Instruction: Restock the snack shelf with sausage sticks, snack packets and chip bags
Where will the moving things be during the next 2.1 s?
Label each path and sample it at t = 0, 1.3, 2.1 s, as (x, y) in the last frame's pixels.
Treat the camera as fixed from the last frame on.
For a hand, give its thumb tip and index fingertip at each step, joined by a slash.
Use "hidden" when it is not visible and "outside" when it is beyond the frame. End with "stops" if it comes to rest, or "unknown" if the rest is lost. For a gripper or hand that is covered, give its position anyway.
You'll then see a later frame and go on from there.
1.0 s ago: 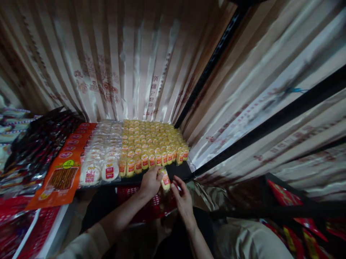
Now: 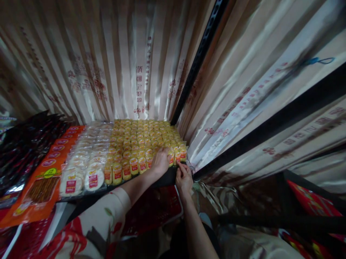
left hand: (169, 155)/(170, 151) (169, 171)/(173, 166) (167, 178)/(173, 167)

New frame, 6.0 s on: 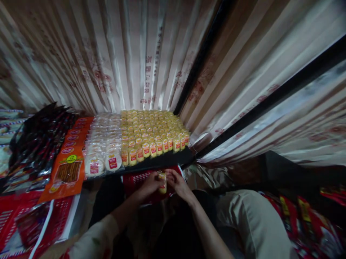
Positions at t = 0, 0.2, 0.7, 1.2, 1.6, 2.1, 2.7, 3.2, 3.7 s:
small yellow snack packet with red label: (162, 183) (165, 176) (169, 162) (169, 148) (172, 149) stops
right hand: (165, 179)/(165, 173) (169, 176)/(167, 173) (173, 166)/(171, 159) (181, 155)/(177, 149) (181, 154)/(178, 148) (174, 154)/(176, 147) stops

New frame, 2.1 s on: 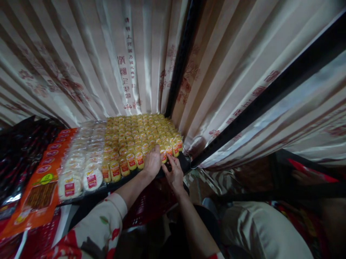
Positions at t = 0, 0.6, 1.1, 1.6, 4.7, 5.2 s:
left hand: (161, 154)/(160, 150) (161, 163)/(161, 157) (161, 165)/(165, 159) (159, 168)/(162, 158) unknown

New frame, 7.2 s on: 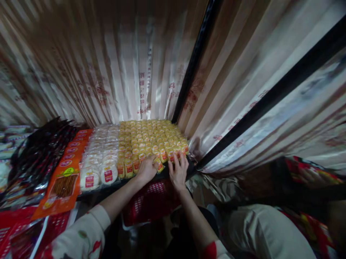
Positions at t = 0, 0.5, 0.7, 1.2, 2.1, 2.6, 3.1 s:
small yellow snack packet with red label: (158, 164) (164, 159) (165, 159) stops
left hand: (156, 163)/(158, 156) (164, 158)/(166, 154) (164, 156)/(166, 153) (164, 156)/(165, 155) (165, 165)/(170, 160) stops
right hand: (171, 162)/(173, 153) (171, 158)/(178, 150) (172, 159)/(178, 150) (170, 161)/(175, 153) (170, 163)/(171, 157) (182, 157)/(184, 152) (180, 156)/(180, 155)

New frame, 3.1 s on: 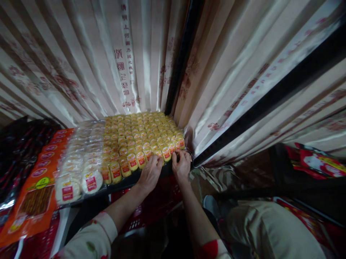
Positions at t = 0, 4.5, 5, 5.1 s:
left hand: (157, 165)/(163, 159) (147, 218)/(152, 220) (145, 215)/(148, 217) unknown

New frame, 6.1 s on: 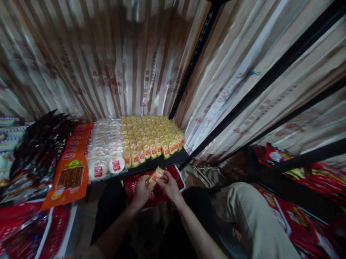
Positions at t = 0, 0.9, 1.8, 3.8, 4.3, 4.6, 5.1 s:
small yellow snack packet with red label: (156, 176) (157, 159) (160, 153) stops
left hand: (152, 182)/(152, 179) (157, 157)/(156, 152) (160, 150)/(160, 145) (152, 204)/(156, 203) (154, 202)/(158, 198) (148, 190)/(148, 182) (147, 190)/(149, 189)
right hand: (156, 179)/(159, 172) (167, 164)/(164, 157) (167, 164)/(167, 153) unknown

